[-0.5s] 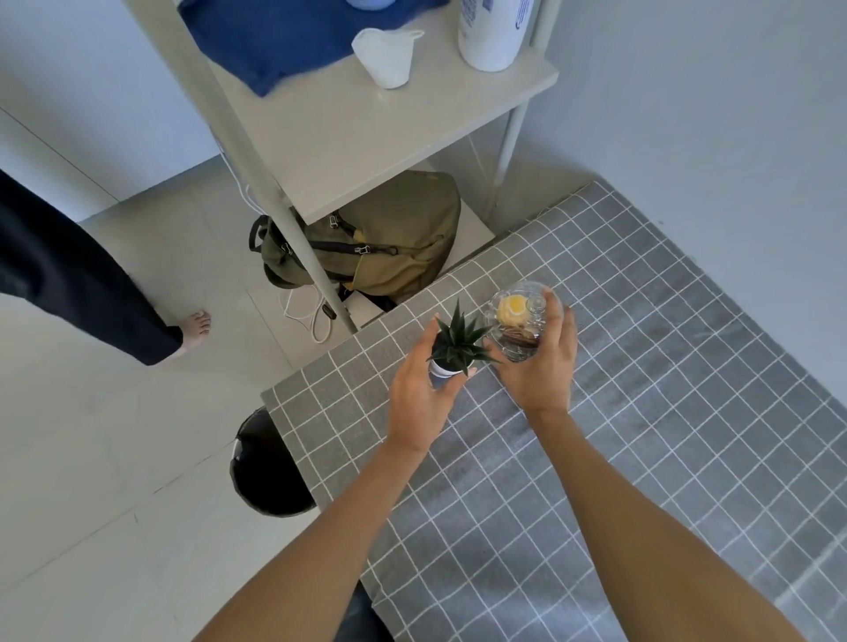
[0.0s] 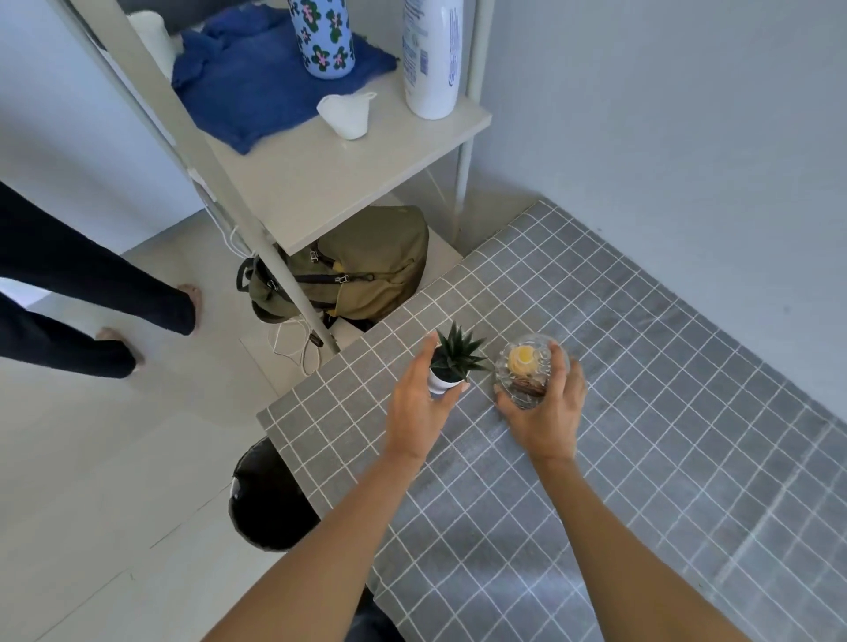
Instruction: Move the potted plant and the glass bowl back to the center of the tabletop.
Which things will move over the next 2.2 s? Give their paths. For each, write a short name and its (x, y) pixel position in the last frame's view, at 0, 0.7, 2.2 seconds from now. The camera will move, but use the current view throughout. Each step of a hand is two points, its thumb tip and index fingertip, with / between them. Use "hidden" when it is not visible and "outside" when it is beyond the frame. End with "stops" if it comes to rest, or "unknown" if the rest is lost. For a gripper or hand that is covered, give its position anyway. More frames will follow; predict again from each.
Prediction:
small succulent in white pot: (453, 361) (675, 436) (781, 470)
glass bowl with yellow candle: (525, 368) (754, 525) (839, 539)
left hand: (468, 384)/(435, 339) (681, 467)/(664, 397) (756, 513)/(741, 419)
right hand: (494, 392)/(551, 342) (692, 522)/(803, 512) (780, 537)/outside

